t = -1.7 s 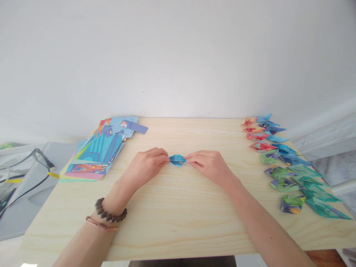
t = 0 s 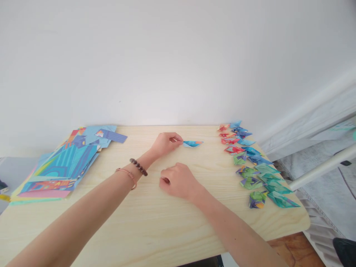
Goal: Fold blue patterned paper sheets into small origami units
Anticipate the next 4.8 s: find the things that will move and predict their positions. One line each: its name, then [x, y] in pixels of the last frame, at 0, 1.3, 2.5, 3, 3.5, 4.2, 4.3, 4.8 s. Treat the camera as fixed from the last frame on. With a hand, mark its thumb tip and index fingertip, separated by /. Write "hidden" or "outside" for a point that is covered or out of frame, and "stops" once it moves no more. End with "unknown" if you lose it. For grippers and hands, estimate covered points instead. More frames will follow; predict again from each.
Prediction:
small blue origami boat: [192, 143] [209, 131] stops
blue patterned paper sheet: [58, 169] [58, 169] [52, 165] [140, 175] [152, 178] [157, 175] [158, 171] [148, 182]
left hand: [181, 143]/[181, 142] [191, 134]/[192, 132] [80, 158]/[86, 160] [135, 157]/[138, 156] [148, 163]/[148, 158] [148, 164]/[151, 159] [148, 164]/[152, 155] [134, 175]/[142, 176]
right hand: [164, 180]/[167, 184] [174, 162]/[175, 167] [171, 160]/[174, 167] [158, 170]/[161, 154] [159, 173]/[162, 162] [166, 171]/[159, 163] [168, 168]/[160, 163] [163, 174]/[148, 176]

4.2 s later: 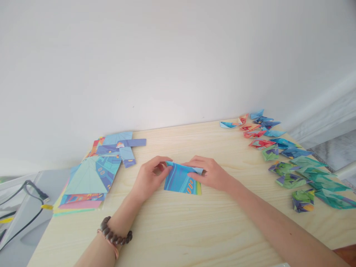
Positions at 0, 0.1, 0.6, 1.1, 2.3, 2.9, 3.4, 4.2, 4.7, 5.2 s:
blue patterned paper sheet: [183, 179] [183, 175] [173, 187] [170, 187] [170, 188] stops
left hand: [170, 167]/[172, 162] [170, 167]/[172, 158] [158, 180]/[166, 181] [160, 182]/[167, 177] [159, 178]/[163, 169] [159, 182]/[163, 174] stops
right hand: [190, 174]/[181, 166] [192, 171]/[182, 166] [187, 178]/[173, 181] [189, 179]/[171, 182] [190, 184]/[170, 184] [189, 185]/[167, 186] [185, 188]/[167, 188] stops

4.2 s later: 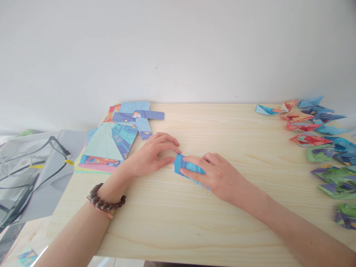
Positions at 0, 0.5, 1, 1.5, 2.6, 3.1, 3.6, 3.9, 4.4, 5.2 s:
left hand: [175, 159]/[182, 154] [178, 160]/[181, 152] [178, 160]/[180, 155] [178, 160]/[181, 159] [179, 164]/[181, 160] [178, 163]/[182, 158] [180, 166]/[181, 157] [179, 166]/[180, 156] [181, 166]/[182, 157] [183, 166]/[182, 158]
right hand: [206, 172]/[182, 169] [205, 173]/[182, 169] [205, 173]/[182, 169] [204, 173]/[182, 170] [206, 173]/[182, 170] [204, 174]/[182, 169] [203, 172]/[181, 169] [210, 177]/[194, 168] [215, 175]/[203, 171] [198, 154]/[193, 151]

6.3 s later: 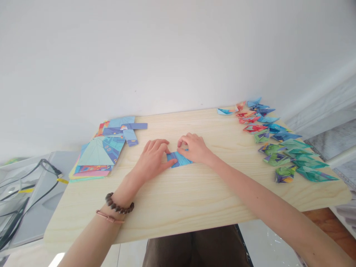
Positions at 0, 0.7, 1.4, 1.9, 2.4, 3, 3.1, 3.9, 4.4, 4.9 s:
blue patterned paper sheet: [180, 159] [181, 160] [181, 160] [180, 159] [179, 159] [177, 161] [176, 162] [172, 164] [177, 161] [174, 163]
left hand: [174, 161]/[169, 155] [172, 163]/[176, 155] [171, 164]/[172, 156] [170, 163]/[167, 158] [172, 165]/[171, 153] [169, 164]/[170, 157] [168, 162]/[169, 157] [164, 161]/[164, 161] [160, 161]/[162, 160] [166, 161]/[164, 162]
right hand: [181, 149]/[181, 148] [187, 148]/[183, 148] [190, 146]/[181, 146] [192, 145]/[181, 146] [181, 152]/[180, 147] [180, 158]/[179, 155] [179, 157]/[178, 157] [176, 159]/[175, 161] [182, 155]/[181, 157] [178, 157]/[177, 158]

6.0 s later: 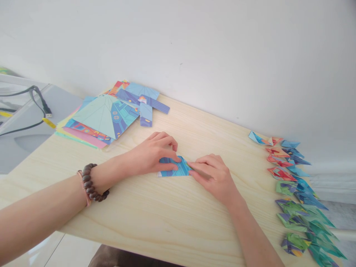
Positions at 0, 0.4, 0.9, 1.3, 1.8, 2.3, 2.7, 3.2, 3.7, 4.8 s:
left hand: [176, 167]/[179, 163] [174, 167]/[181, 162] [174, 167]/[180, 159] [174, 167]/[179, 157] [174, 166]/[179, 157] [175, 166]/[179, 157] [174, 167]/[178, 157] [179, 165]/[186, 156] stops
right hand: [193, 171]/[188, 166] [195, 169]/[189, 163] [196, 169]/[184, 161] [196, 172]/[182, 162] [197, 173]/[182, 163] [194, 172]/[182, 163] [193, 171]/[181, 164] [197, 172]/[185, 163] [196, 172]/[185, 163] [195, 159]/[193, 158]

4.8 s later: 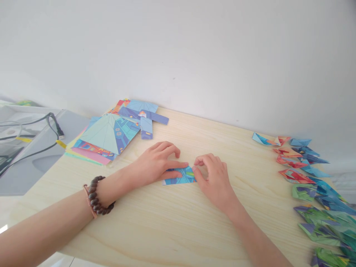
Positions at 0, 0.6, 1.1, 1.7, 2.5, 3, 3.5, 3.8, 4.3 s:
blue patterned paper sheet: [181, 176] [182, 175] [181, 175] [182, 175] [181, 175] [189, 179] [185, 164] [185, 163] [184, 159]
right hand: [197, 167]/[196, 167] [205, 175]/[198, 164] [197, 168]/[197, 164] [206, 175]/[195, 164] [204, 173]/[197, 167] [200, 171]/[190, 163] [190, 187]/[188, 174] [190, 180]/[185, 180] [195, 171]/[191, 172]

